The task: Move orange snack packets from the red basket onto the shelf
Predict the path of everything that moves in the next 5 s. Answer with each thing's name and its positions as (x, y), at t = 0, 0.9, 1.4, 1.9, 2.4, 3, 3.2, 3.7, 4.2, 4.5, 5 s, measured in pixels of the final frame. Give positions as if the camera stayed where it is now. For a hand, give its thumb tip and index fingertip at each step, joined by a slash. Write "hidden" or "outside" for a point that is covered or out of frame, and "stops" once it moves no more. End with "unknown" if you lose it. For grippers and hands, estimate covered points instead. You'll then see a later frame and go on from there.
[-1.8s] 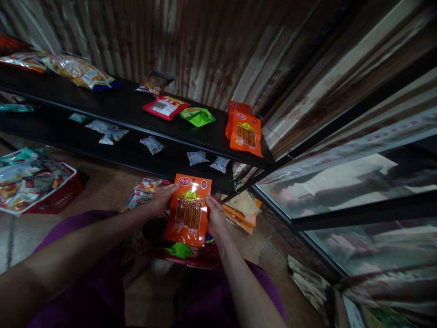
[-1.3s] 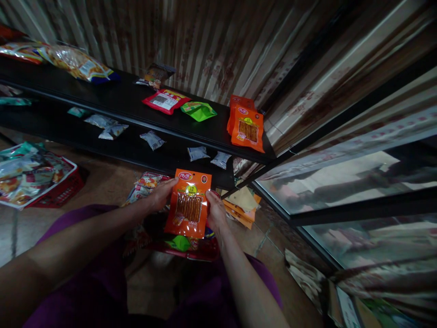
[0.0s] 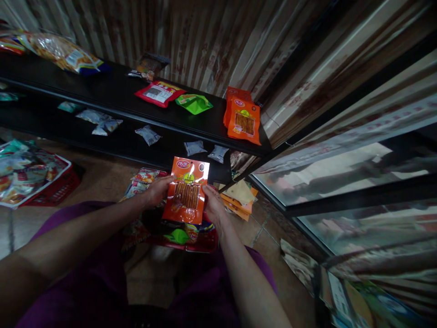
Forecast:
orange snack packet: (186, 190) (193, 189) (195, 188) (193, 187) (191, 184) (187, 173) stops
left hand: (178, 178)/(180, 180) (182, 187)/(182, 184) (183, 188)/(184, 187) (183, 188)/(184, 187) (180, 184)/(182, 183) (176, 177)/(179, 175) (176, 177)/(179, 174) (178, 185)/(182, 177) (180, 192)/(184, 177) (180, 192)/(184, 173) (180, 190)/(184, 170)
right hand: (201, 186)/(201, 187) (207, 185)/(209, 185) (208, 184)/(210, 184) (207, 184)/(208, 184) (205, 185)/(206, 184) (196, 193)/(196, 188) stops

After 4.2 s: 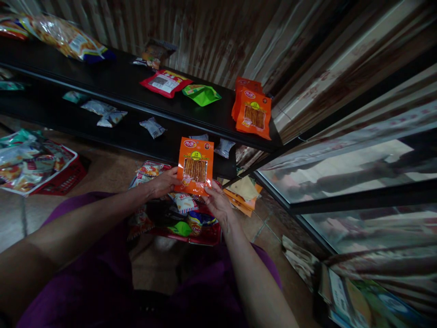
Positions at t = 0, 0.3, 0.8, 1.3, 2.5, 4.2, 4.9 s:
left hand: (186, 185)/(190, 171) (186, 185)/(190, 166) (186, 184)/(190, 164) (184, 184)/(191, 166) (184, 181)/(188, 166) (184, 179)/(185, 164) (197, 176)/(193, 161)
right hand: (204, 188)/(206, 180) (204, 188)/(206, 179) (203, 190)/(205, 180) (202, 191)/(204, 180) (200, 193)/(202, 182) (207, 183)/(206, 181) (199, 183)/(196, 177)

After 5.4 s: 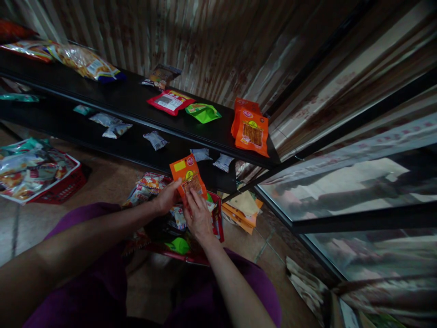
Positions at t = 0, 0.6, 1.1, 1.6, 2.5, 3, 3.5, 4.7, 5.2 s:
orange snack packet: (190, 181) (185, 197) (188, 199) (189, 200) (191, 200) (191, 200) (191, 198) (187, 183) (189, 183)
left hand: (185, 178)/(191, 181) (178, 182)/(185, 186) (181, 186)/(185, 187) (182, 192)/(185, 185) (185, 193)/(189, 187) (186, 192)/(187, 189) unknown
right hand: (185, 207)/(185, 191) (202, 199)/(199, 196) (201, 199)/(202, 195) (204, 195)/(205, 193) (207, 195)/(210, 191) (207, 194)/(210, 190) (207, 194)/(209, 190) (202, 200)/(200, 194) (200, 201)/(201, 194)

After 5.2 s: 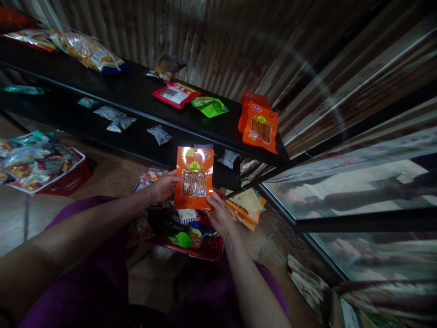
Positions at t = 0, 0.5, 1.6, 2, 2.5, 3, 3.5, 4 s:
orange snack packet: (194, 179) (195, 178) (198, 180) (197, 182) (199, 183) (199, 183) (206, 179) (208, 183)
left hand: (186, 180)/(190, 172) (186, 183)/(191, 172) (190, 195)/(196, 176) (190, 197)/(196, 180) (194, 198)/(200, 179) (196, 199)/(201, 179) (200, 202)/(204, 180) (196, 193)/(200, 188)
right hand: (205, 197)/(206, 190) (207, 196)/(208, 191) (210, 194)/(209, 187) (208, 194)/(212, 183) (211, 194)/(211, 184) (201, 195)/(203, 182) (196, 199)/(203, 180) (213, 190)/(210, 186)

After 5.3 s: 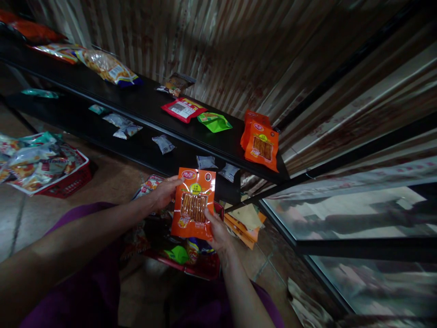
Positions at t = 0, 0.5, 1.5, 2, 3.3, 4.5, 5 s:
orange snack packet: (194, 204) (193, 198) (200, 193) (203, 194) (202, 192) (201, 198) (201, 198)
left hand: (188, 180)/(190, 179) (184, 176)/(187, 174) (185, 192)/(188, 187) (191, 207)/(195, 197) (190, 205)/(194, 198) unknown
right hand: (204, 208)/(199, 206) (201, 211)/(200, 206) (207, 208)/(208, 203) (208, 211)/(210, 203) (208, 223)/(211, 202) (209, 216)/(208, 207) (211, 213)/(210, 205)

